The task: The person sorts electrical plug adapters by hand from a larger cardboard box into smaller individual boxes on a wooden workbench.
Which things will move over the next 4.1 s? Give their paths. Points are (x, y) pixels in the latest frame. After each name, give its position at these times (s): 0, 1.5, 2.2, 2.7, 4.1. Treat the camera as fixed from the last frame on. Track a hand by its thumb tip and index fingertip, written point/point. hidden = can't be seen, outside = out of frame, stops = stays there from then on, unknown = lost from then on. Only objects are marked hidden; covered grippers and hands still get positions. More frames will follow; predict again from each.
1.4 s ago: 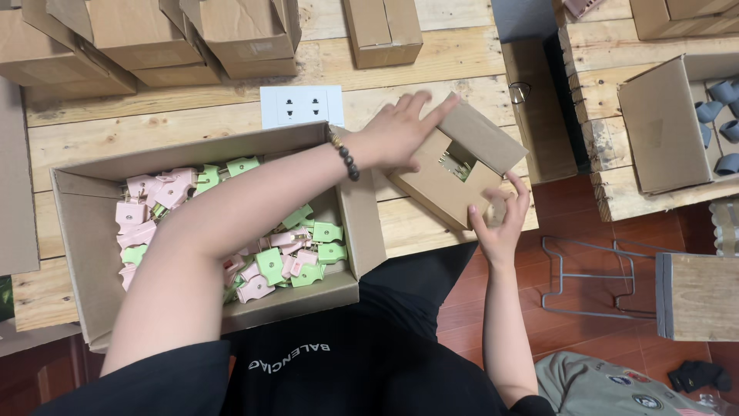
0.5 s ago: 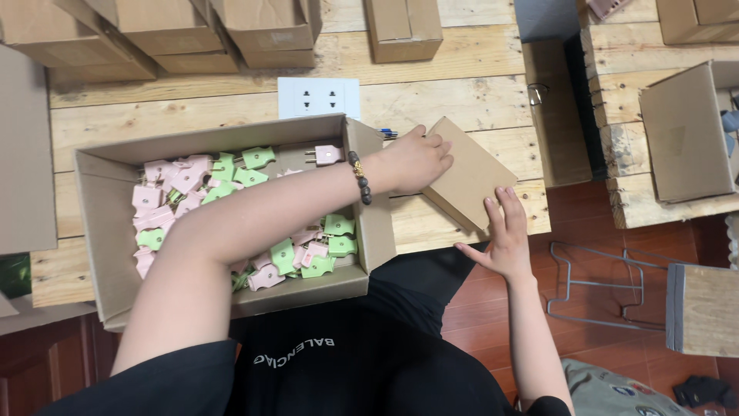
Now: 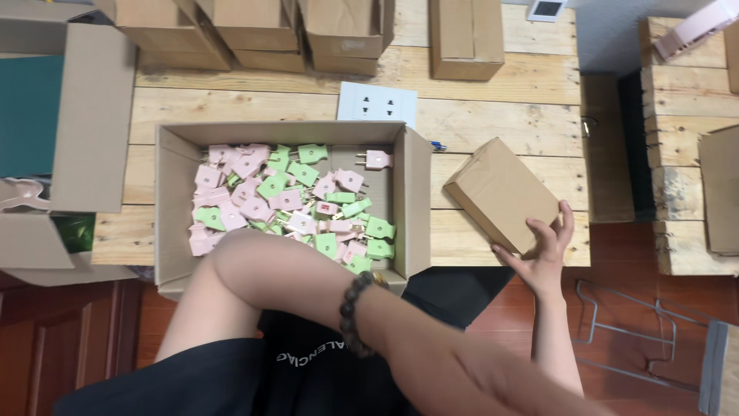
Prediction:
small cardboard box packed with plugs: (503, 196) (512, 230) outside outside outside
small closed cardboard box: (466, 37) (466, 37) (466, 37) (466, 37) (405, 60)
left hand: (538, 332)/(574, 354) (358, 230)/(384, 197) (278, 121)/(282, 105) (280, 121)/(284, 113) (279, 122)/(285, 116)
right hand: (494, 248)/(528, 221) (520, 279)/(526, 272) (498, 28)/(494, 46) (486, 25)/(530, 62) outside

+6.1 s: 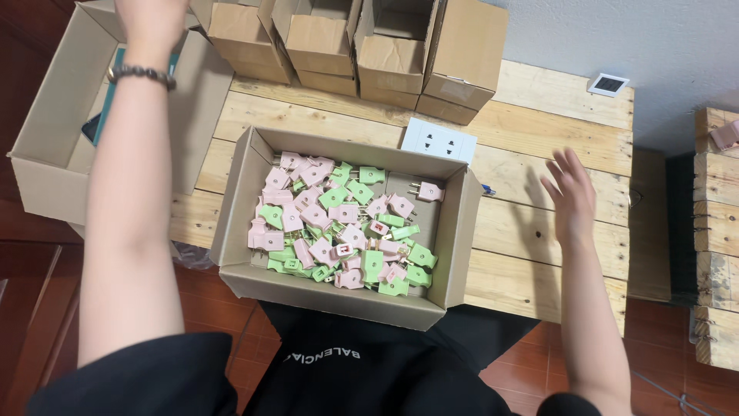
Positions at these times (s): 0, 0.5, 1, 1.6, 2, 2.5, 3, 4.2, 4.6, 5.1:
small open cardboard box: (240, 28) hidden hidden (546, 250) (549, 254) (539, 258) (527, 259) (541, 248) stops
large cardboard box of plugs: (346, 225) (346, 225) (346, 225) (346, 225) (346, 225) (346, 225) (346, 225) (347, 218) (362, 215) (358, 222)
right hand: (565, 176)/(569, 150) (582, 277)/(579, 252) (523, 295)/(530, 257) (563, 315)/(644, 328) (499, 283)/(524, 260) (531, 309)/(566, 291) (519, 319)/(540, 303) (409, 313)/(412, 299) (425, 318)/(426, 305) (430, 318)/(425, 297)

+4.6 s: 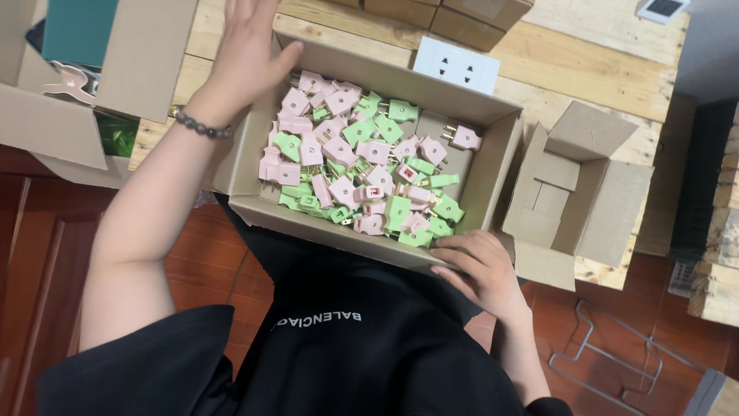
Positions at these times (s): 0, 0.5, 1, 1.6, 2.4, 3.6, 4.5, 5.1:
pink plug adapter: hidden (382, 179) (505, 199) (496, 179) (483, 177) (483, 151) (466, 174) (480, 163)
left hand: (300, 44)/outside (354, 193)/(362, 194) (478, 210)/(502, 197) (470, 180)/(485, 153) (463, 166)/(486, 149) (468, 159)/(495, 132) (467, 199)/(488, 134) (464, 159)/(493, 132)
right hand: (432, 267)/(434, 254) (439, 268)/(435, 247) (480, 218)/(538, 171) (492, 209)/(515, 172) (469, 202)/(512, 172) (451, 186)/(460, 159) (468, 202)/(479, 174) (482, 190)/(515, 165)

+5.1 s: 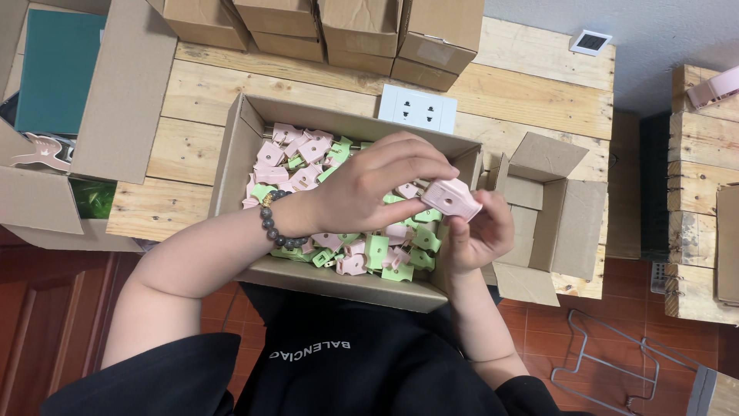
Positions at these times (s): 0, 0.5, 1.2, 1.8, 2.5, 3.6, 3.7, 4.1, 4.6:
left hand: (435, 199)/(457, 175) (440, 224)/(452, 184) (434, 204)/(455, 178) (432, 198)/(455, 170) (429, 207)/(444, 180) (432, 203)/(449, 187) (437, 210)/(441, 189) (438, 210)/(443, 191) (432, 195)/(449, 174)
right hand: (457, 221)/(484, 195) (432, 217)/(447, 185) (437, 212)/(480, 174) (445, 214)/(478, 181) (438, 224)/(471, 193) (441, 222)/(476, 188) (449, 232)/(476, 195) (453, 228)/(480, 196) (446, 216)/(480, 188)

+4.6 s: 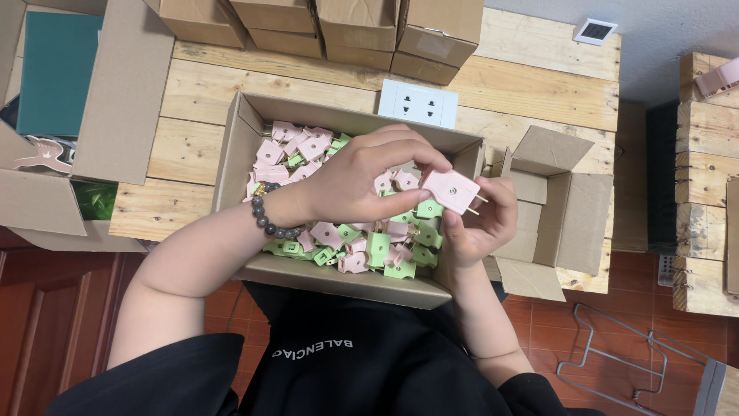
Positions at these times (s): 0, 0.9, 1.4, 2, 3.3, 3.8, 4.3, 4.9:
pink plug adapter: (451, 190) (453, 180) (431, 79) hidden (440, 96) hidden hidden hidden
left hand: (431, 191)/(448, 170) (445, 200)/(445, 170) (418, 73)/(416, 92) (420, 76)/(424, 82) (425, 84)/(440, 100) (451, 80)/(453, 86) (456, 93)/(456, 94) (435, 92)/(445, 90)
right hand: (447, 212)/(481, 183) (454, 196)/(477, 164) (484, 106)/(482, 81) (457, 118)/(446, 91) (465, 115)/(449, 91) (470, 118)/(456, 103) (457, 128)/(468, 112) (485, 121)/(456, 100)

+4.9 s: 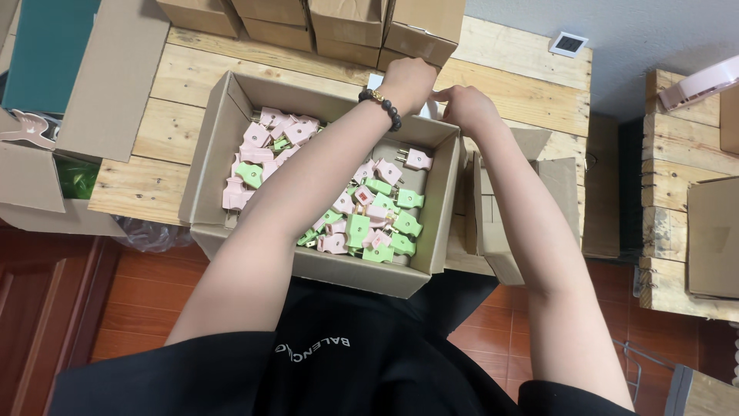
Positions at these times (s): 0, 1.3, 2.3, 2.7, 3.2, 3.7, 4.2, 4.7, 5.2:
pink plug adapter: hidden hidden (434, 157) (518, 174) (477, 173) stops
pink plug adapter: (418, 159) (418, 159) (418, 159) (418, 159) (418, 159) (418, 159) (396, 152) (362, 141) (399, 159)
left hand: (410, 92)/(420, 91) (386, 76)/(398, 84) (423, 177)/(432, 144) (369, 76)/(370, 55) (354, 89)/(357, 83) (354, 87)/(356, 96) (355, 88)/(349, 99) (358, 94)/(365, 86) (379, 161)/(397, 124)
right hand: (454, 119)/(430, 101) (448, 121)/(424, 96) (437, 172)/(441, 151) (516, 184)/(534, 177) (483, 189)/(484, 186) (484, 212)/(473, 165) (361, 172)/(377, 149) (362, 154)/(365, 137) (421, 181)/(429, 156)

